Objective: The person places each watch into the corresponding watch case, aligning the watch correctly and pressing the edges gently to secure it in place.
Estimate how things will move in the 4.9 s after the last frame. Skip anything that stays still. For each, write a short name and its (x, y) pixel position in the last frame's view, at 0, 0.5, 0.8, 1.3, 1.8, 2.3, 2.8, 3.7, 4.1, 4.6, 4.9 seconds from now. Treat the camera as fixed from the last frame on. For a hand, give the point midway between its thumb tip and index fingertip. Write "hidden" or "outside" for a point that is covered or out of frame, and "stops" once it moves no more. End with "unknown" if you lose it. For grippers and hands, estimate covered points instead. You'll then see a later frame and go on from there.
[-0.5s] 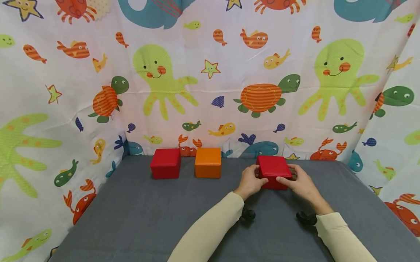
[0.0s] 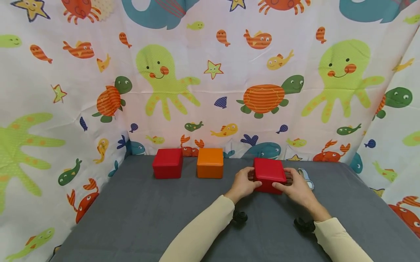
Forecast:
red watch case: (270, 175) (262, 178) (259, 181) (258, 181) (259, 182) (258, 182) (258, 182) (259, 180) (259, 178) stops
left hand: (259, 174) (252, 178) (249, 180) (248, 185) stops
right hand: (279, 175) (271, 180) (268, 182) (269, 183) (269, 182) (265, 188) (268, 189) (270, 163) (270, 154) stops

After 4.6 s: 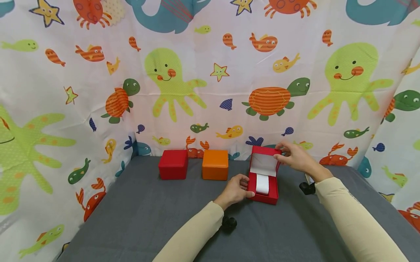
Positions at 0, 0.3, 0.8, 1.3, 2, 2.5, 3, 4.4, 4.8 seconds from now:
gray-blue digital watch: (308, 179) (308, 179) (308, 179) (308, 179) (308, 179) (309, 181) (310, 183) (275, 166) (260, 162)
white watch cushion: (262, 184) (262, 184) (262, 184) (262, 184) (263, 184) (264, 184) (264, 185) (254, 185) (249, 184)
left hand: (253, 186) (252, 186) (252, 186) (254, 183) (265, 181) (264, 182) (266, 184) (254, 182) (249, 182)
right hand: (275, 153) (275, 154) (275, 154) (288, 161) (309, 175) (310, 181) (310, 183) (277, 175) (262, 175)

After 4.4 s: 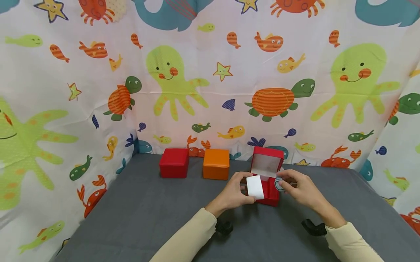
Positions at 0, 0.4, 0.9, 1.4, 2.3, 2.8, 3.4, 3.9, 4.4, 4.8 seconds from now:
gray-blue digital watch: (280, 184) (265, 183) (251, 185) (247, 178) (248, 174) (246, 181) (246, 189) (243, 191) (243, 190) (244, 187)
white watch cushion: (255, 188) (250, 187) (244, 187) (240, 179) (240, 176) (240, 180) (241, 187) (243, 188) stops
left hand: (255, 185) (250, 185) (245, 184) (239, 177) (239, 175) (238, 178) (239, 184) (240, 186) stops
right hand: (279, 178) (264, 178) (251, 179) (250, 180) (250, 175) (248, 182) (249, 186) (245, 188) (244, 190) (246, 185)

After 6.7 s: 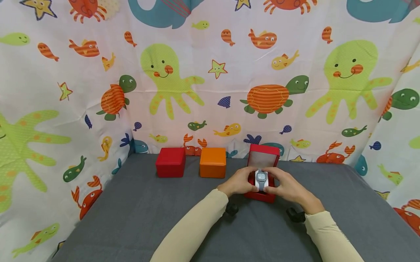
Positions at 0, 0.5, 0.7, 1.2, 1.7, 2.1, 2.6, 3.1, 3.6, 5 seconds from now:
red watch case: (262, 175) (262, 175) (262, 175) (262, 175) (262, 176) (261, 176) (260, 178) (260, 181) stops
left hand: (260, 178) (259, 179) (259, 179) (259, 182) (251, 182) stops
right hand: (263, 179) (262, 180) (262, 181) (262, 182) (276, 158) (271, 150) (269, 155) (269, 168) (268, 185) (275, 185)

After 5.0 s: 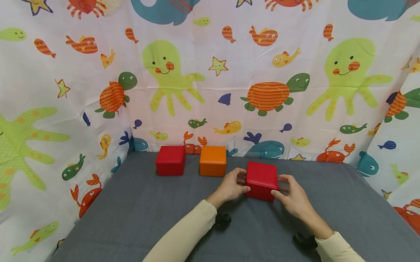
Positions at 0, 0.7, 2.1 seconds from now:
red watch case: (261, 180) (263, 174) (261, 162)
left hand: (250, 179) (251, 172) (251, 162)
right hand: (276, 183) (276, 176) (273, 163)

